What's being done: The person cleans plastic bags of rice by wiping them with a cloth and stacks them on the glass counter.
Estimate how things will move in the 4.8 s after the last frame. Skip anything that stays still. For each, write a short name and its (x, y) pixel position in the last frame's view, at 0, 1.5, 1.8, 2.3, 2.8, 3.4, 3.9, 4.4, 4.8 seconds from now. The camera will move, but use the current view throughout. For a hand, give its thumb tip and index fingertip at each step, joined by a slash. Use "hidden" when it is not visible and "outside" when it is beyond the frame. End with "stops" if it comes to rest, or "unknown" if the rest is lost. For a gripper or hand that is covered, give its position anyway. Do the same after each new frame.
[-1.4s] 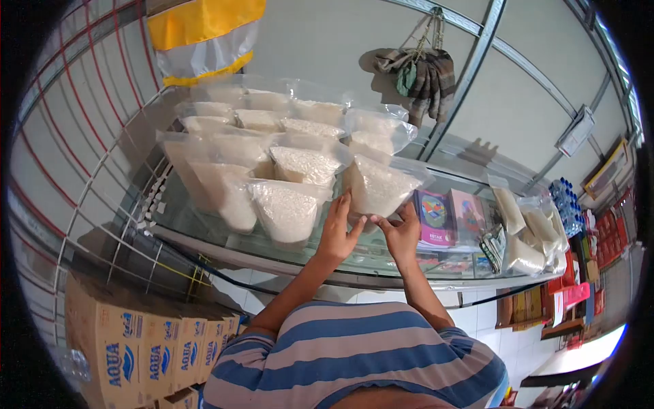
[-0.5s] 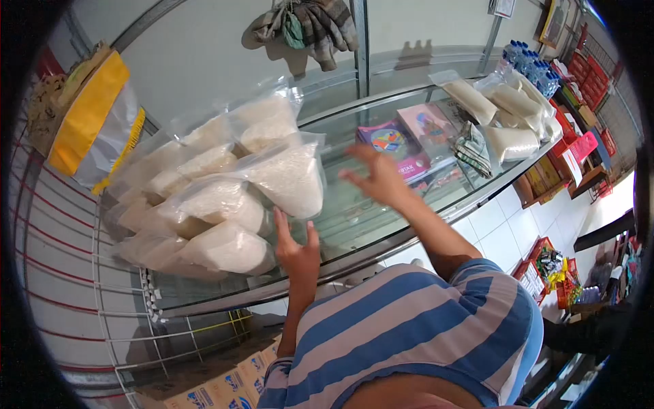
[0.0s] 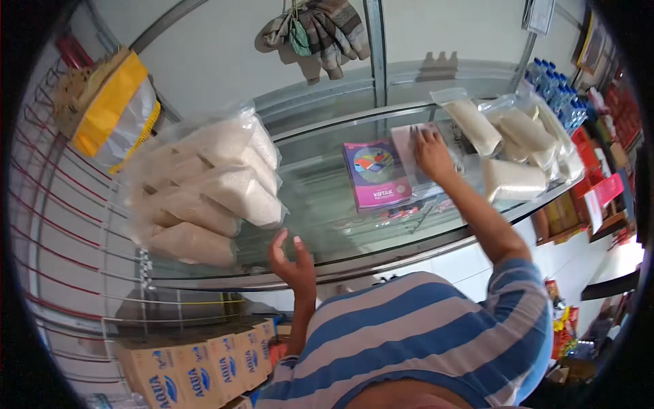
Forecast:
clear plastic bag of rice: (514, 181) (469, 190) (494, 187) (469, 190) (479, 208) (490, 182) (459, 186) (298, 230) (247, 223)
green and white checked cloth: (455, 158) (489, 185) (503, 162) (484, 167) (436, 172) (472, 186) (505, 178) stops
left hand: (299, 243)/(290, 234) (469, 213)/(461, 196) (498, 189)/(488, 162) (475, 183)/(449, 162) (450, 174)/(447, 168) (458, 172)/(454, 168) (446, 221)/(427, 191) (298, 262)/(267, 232) (254, 246)/(234, 225)
right hand: (414, 147)/(414, 131) (500, 206)/(498, 172) (499, 194)/(494, 154) (485, 190)/(485, 149) (463, 188)/(457, 154) (465, 208)/(480, 182) (453, 225)/(451, 190) (307, 255)/(311, 224) (268, 254)/(273, 228)

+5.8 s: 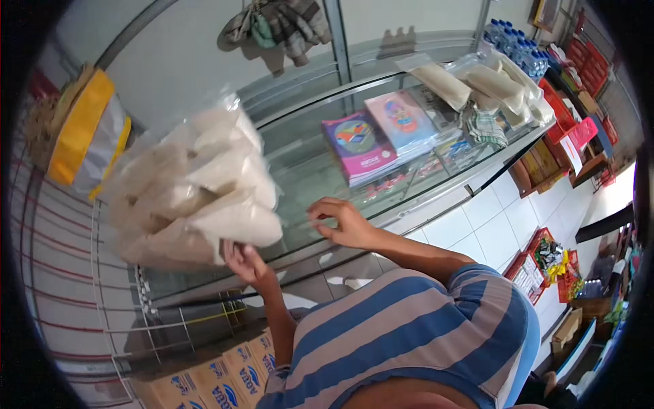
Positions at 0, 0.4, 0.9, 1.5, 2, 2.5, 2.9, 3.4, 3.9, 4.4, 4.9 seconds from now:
clear plastic bag of rice: (496, 87) (496, 87) (499, 89) (499, 89) (432, 119) (443, 121) (450, 118) (452, 134) (463, 117) (459, 105) (459, 121)
green and white checked cloth: (484, 126) (473, 118) (474, 138) (468, 129) (463, 121) (470, 137) (457, 137) (424, 94) (446, 88) (423, 150) (442, 139)
left hand: (249, 248)/(228, 238) (366, 197)/(368, 194) (496, 85)/(497, 102) (503, 117)/(484, 96) (447, 142)/(410, 120) (436, 131)/(407, 111) (423, 107)/(420, 108) (421, 103)/(420, 103) (428, 101)/(424, 100) (418, 105)/(417, 104) (414, 110)/(412, 112)
right hand: (319, 226)/(313, 216) (478, 118)/(482, 108) (473, 140)/(475, 128) (477, 140)/(476, 120) (472, 139)/(472, 119) (485, 121)/(480, 116) (462, 145)/(463, 130) (459, 102)/(455, 58) (457, 94)/(456, 76) (435, 169)/(430, 148) (450, 140)/(436, 122)

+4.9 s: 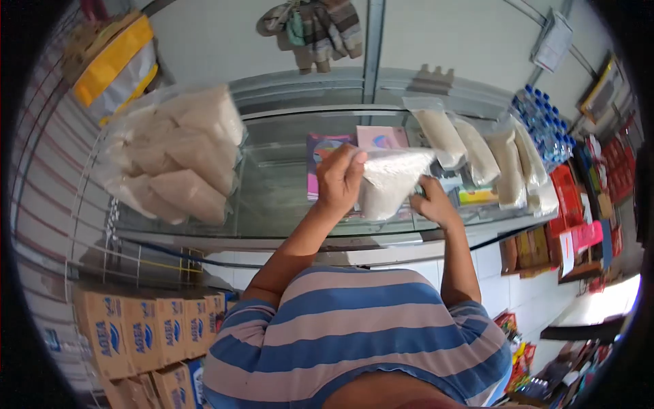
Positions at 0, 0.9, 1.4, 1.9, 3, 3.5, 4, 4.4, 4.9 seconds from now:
clear plastic bag of rice: (388, 180) (279, 107) (252, 105) (254, 106) (262, 98) stops
clear plastic bag of rice: (439, 134) (439, 134) (439, 134) (439, 134) (432, 123) (368, 126) (296, 125) (280, 127) (290, 134)
green and white checked cloth: (419, 190) (458, 191) (458, 191) (458, 191) (458, 191) (458, 191) (418, 192) (398, 171) (383, 195)
left hand: (359, 153)/(359, 154) (293, 129)/(262, 116) (270, 131)/(244, 124) (267, 130)/(249, 128) (406, 143)/(401, 137) (353, 125)/(353, 117) (283, 139)/(268, 118) (276, 139)/(270, 113) (271, 153)/(264, 119)
right hand: (416, 195)/(409, 171) (297, 142)/(308, 119) (274, 140)/(281, 118) (279, 144)/(285, 121) (431, 144)/(451, 133) (418, 153)/(423, 135) (432, 206)/(430, 184) (421, 153)/(425, 177) (399, 157)/(404, 179)

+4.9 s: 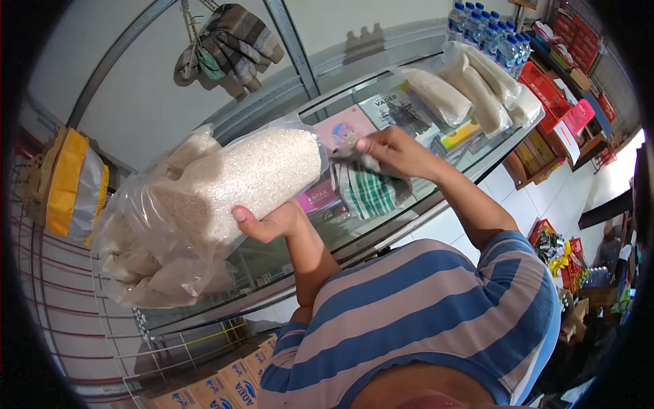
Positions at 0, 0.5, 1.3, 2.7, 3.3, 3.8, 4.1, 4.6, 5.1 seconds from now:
clear plastic bag of rice: (240, 184) (245, 183) (245, 183) (399, 144) (432, 162) (431, 136) (438, 136) (408, 146) (299, 170)
green and white checked cloth: (366, 185) (370, 194) (347, 206) (460, 154) (358, 148) (406, 140) (411, 169) (421, 165) (348, 180)
left hand: (232, 214)/(210, 182) (232, 216)/(214, 183) (229, 219)/(210, 191) (397, 171)/(372, 137) (369, 155)/(358, 138) (366, 153)/(373, 149) (364, 154)/(374, 152) (416, 180)/(375, 160) (314, 207)/(276, 178)
right hand: (361, 146)/(377, 164) (360, 171)/(364, 148) (340, 192)/(335, 170) (467, 169)/(464, 151) (409, 135)/(402, 115) (424, 150)/(417, 126) (420, 183)/(417, 151) (424, 187)/(414, 164) (338, 196)/(321, 175)

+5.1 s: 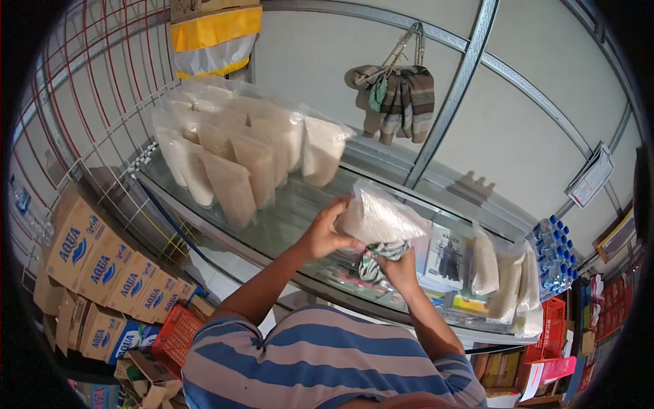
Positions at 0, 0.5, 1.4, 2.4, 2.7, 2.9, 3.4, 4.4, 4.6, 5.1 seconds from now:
clear plastic bag of rice: (380, 218) (321, 160) (311, 160) stops
clear plastic bag of rice: (528, 279) (528, 279) (528, 279) (528, 279) (526, 277) (526, 282) (545, 278) (445, 269) (450, 270) (448, 276)
green and white checked cloth: (382, 258) (345, 207) (417, 207) (526, 292) (529, 300) (525, 308) (503, 336) (479, 280) (503, 260) (462, 262)
left hand: (359, 247)/(359, 208) (316, 195)/(302, 163) (308, 199)/(290, 171) (457, 293)/(463, 287) (494, 301)/(498, 295) (520, 295)/(513, 293) (527, 310)/(530, 286) (432, 300)/(437, 270) (442, 292)/(446, 266) (443, 289)/(446, 272)
right hand: (372, 258)/(378, 236) (326, 209)/(338, 182) (410, 210)/(423, 193) (530, 299)/(535, 290) (522, 306)/(529, 298) (521, 309)/(532, 300) (518, 318)/(540, 309) (488, 287)/(492, 273) (505, 282)/(521, 251) (478, 271)/(488, 248)

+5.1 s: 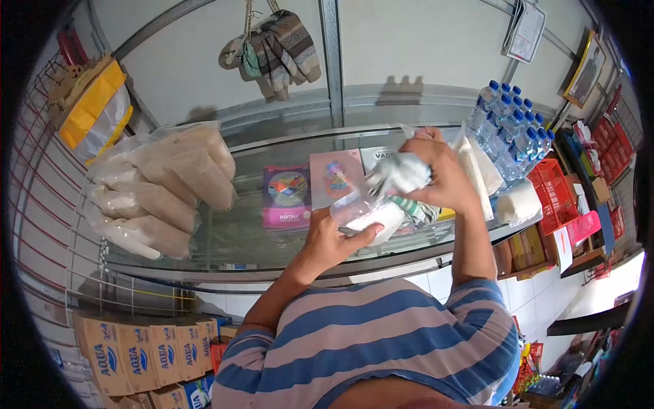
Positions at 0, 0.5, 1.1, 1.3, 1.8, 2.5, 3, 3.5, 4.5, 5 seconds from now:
clear plastic bag of rice: (370, 213) (346, 205) (243, 224) (268, 244) (227, 206) (202, 204) (199, 199) (194, 209) stops
green and white checked cloth: (401, 179) (405, 233) (395, 182) (406, 187) (406, 187) (406, 187) (406, 187) (406, 187) (497, 173) (494, 198)
left hand: (371, 229)/(363, 209) (365, 244)/(349, 207) (274, 255)/(249, 213) (273, 277)/(250, 237) (203, 226)/(217, 226) (222, 240)/(203, 225) (217, 237)/(199, 223) (221, 242)/(196, 229) (374, 242)/(372, 242) (375, 237)/(373, 238)
right hand: (402, 191)/(398, 161) (376, 241)/(383, 215) (372, 217)/(370, 174) (293, 278)/(298, 224) (241, 234)/(244, 203) (218, 229)/(225, 203) (211, 227)/(222, 203) (239, 207)/(249, 181) (490, 199)/(503, 188) (477, 214)/(496, 192)

